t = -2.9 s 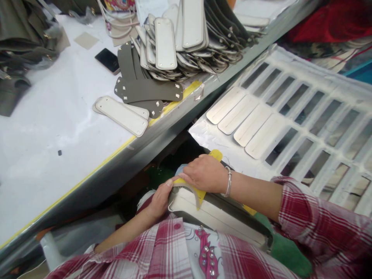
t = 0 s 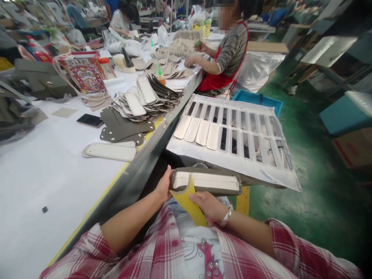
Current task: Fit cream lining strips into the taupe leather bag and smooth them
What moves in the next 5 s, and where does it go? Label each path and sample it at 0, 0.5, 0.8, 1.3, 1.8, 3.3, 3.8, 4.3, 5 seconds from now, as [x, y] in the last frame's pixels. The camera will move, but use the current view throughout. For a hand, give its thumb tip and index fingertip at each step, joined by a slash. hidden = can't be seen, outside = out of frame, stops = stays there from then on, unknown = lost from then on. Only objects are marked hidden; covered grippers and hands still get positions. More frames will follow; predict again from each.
yellow forked smoothing tool: [189, 203] [183, 205] [173, 202] [171, 200] [173, 200] [174, 195] [182, 186] [182, 193] [186, 194]
taupe leather bag: [206, 182] [202, 184] [198, 184] [194, 184] [202, 178] [205, 167] [208, 160] [216, 165] [230, 166]
right hand: [187, 196]/[190, 206] [182, 195]/[182, 204] [174, 197]/[172, 203] [172, 195]/[170, 203] [174, 194]/[173, 201] [176, 191]/[169, 204] [184, 185]/[176, 194] [181, 189]/[179, 199] [182, 188]/[182, 197]

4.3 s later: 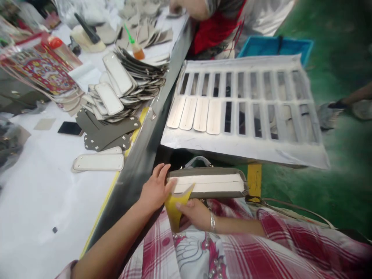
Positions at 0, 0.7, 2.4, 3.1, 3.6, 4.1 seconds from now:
yellow forked smoothing tool: [176, 208] [179, 209] [149, 175] [140, 181] [144, 174] [141, 170]
taupe leather bag: [208, 184] [227, 190] [145, 242] [144, 212] [134, 253] [134, 253]
left hand: [175, 178]/[173, 167] [191, 168]/[183, 159] [157, 202]/[158, 183] [157, 198]/[158, 181] [133, 205]/[139, 191] [149, 210]/[153, 195]
right hand: [172, 204]/[173, 214] [175, 203]/[175, 212] [139, 178]/[142, 174] [139, 187]/[135, 181] [128, 179]/[139, 173] [136, 180]/[141, 179]

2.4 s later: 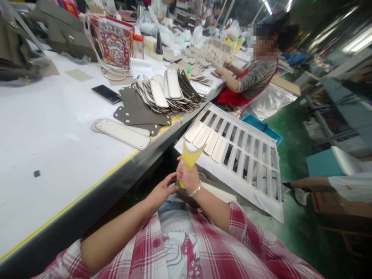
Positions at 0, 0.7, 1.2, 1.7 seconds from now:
yellow forked smoothing tool: [189, 160] [175, 162] [195, 156] [182, 154]
taupe leather bag: [208, 195] [204, 178] [199, 199] [199, 199]
left hand: [179, 185]/[182, 171] [180, 182]/[182, 170] [157, 180]/[160, 171] [169, 189]/[170, 180]
right hand: [181, 158]/[179, 158] [172, 166]/[170, 161] [183, 154]/[183, 155] [175, 159]/[174, 161]

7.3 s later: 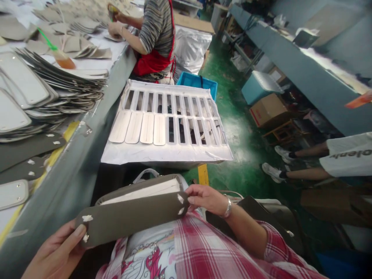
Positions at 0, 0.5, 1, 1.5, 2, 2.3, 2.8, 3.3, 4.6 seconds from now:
taupe base panel with cream backing: [134, 218] [137, 199] [139, 198] [140, 196] [139, 196] [136, 198] [141, 198] [144, 199] [140, 196]
right hand: [188, 200]/[186, 199] [181, 181]/[184, 186] [180, 180]/[183, 185] [174, 181]/[181, 187] [171, 181]/[179, 186] [178, 181]/[181, 184] [181, 180]/[184, 184] [182, 181]/[185, 184] [178, 178]/[183, 179]

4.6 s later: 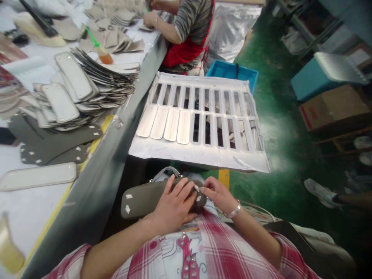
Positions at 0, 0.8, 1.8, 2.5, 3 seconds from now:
taupe leather bag: [163, 186] [157, 199] [157, 200] [157, 197] [159, 203]
taupe base panel with cream backing: [162, 198] [150, 201] [148, 201] [149, 196] [152, 200]
left hand: [199, 215]/[201, 193] [117, 204]/[114, 212] [118, 204]/[111, 208] [122, 200]/[109, 206] [120, 199]/[116, 206]
right hand: [203, 188]/[208, 189] [129, 220]/[127, 189] [121, 218]/[124, 189] [128, 200]/[131, 187] [128, 201]/[132, 191]

